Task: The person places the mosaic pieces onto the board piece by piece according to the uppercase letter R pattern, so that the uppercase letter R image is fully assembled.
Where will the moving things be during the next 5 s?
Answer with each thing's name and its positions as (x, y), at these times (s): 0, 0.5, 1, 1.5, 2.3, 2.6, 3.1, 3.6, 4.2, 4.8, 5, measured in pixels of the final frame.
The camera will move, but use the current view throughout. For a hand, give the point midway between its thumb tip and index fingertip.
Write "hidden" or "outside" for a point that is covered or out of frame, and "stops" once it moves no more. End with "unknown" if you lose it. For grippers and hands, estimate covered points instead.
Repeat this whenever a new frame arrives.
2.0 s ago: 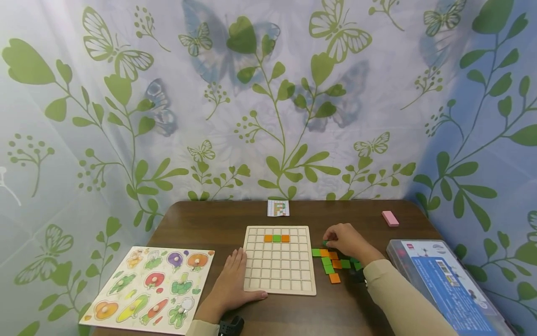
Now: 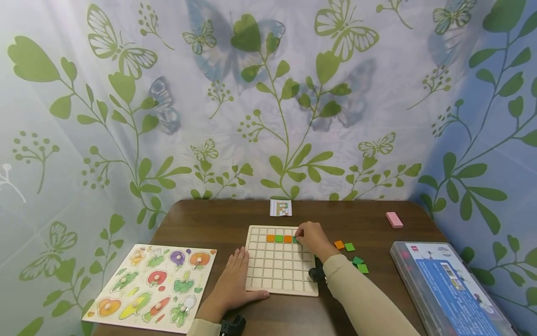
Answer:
right hand: (300, 240) (301, 239) (319, 231) (336, 232) (346, 238) (349, 241) (351, 245) (350, 249) stops

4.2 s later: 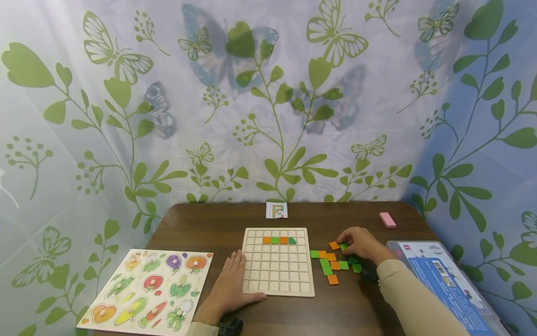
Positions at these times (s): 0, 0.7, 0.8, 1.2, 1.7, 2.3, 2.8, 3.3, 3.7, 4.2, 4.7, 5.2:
light green square tile: (343, 247) (342, 247) (342, 247) (341, 246) hidden hidden hidden (296, 247) stops
right hand: (346, 250) (346, 249) (346, 249) (345, 248) (346, 246) (338, 244) (316, 246) (297, 250) (293, 252) (294, 251) (299, 251) (311, 247)

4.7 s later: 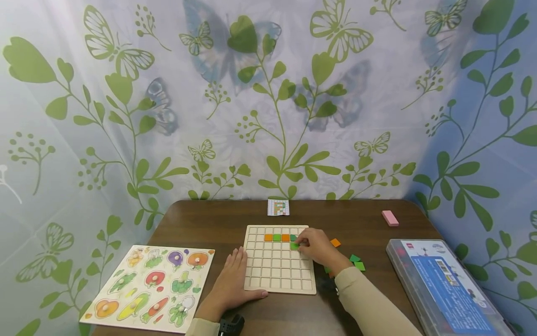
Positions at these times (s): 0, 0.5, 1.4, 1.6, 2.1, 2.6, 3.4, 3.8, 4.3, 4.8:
right hand: (301, 248) (313, 245) (342, 246) (345, 247) (353, 254) stops

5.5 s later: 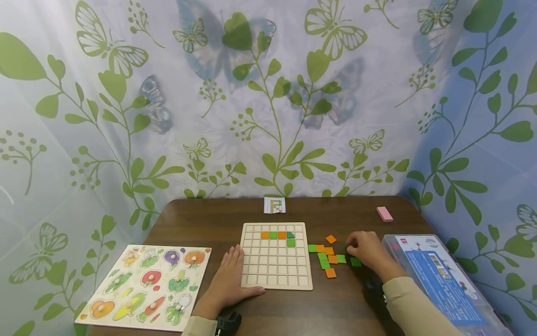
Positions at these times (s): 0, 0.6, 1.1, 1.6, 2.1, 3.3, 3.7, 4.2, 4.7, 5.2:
dark green quarter-circle tile: hidden hidden (311, 242) (295, 248) (292, 250) stops
right hand: (352, 249) (335, 243) (317, 242) (300, 247) (297, 248) (297, 250) (297, 249) (304, 240) (322, 229) (332, 228)

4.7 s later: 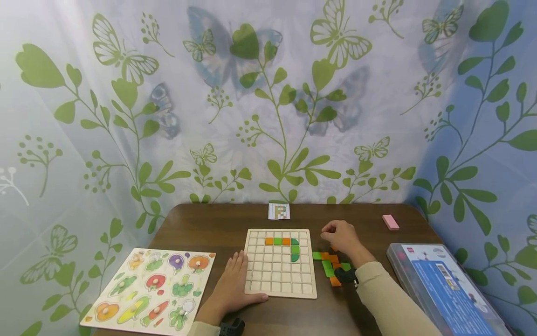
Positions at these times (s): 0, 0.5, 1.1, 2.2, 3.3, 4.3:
right hand: (326, 235) (336, 234) (342, 241) (340, 250) (339, 251) (332, 248)

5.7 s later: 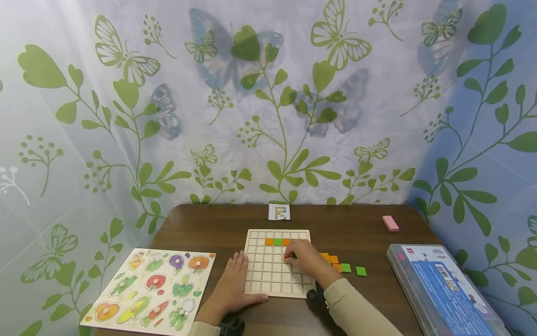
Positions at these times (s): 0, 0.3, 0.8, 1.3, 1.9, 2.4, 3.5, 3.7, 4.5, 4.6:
right hand: (288, 261) (287, 262) (287, 263) (290, 261) (309, 258) (324, 254) (350, 259) (351, 260) (353, 269) (354, 268)

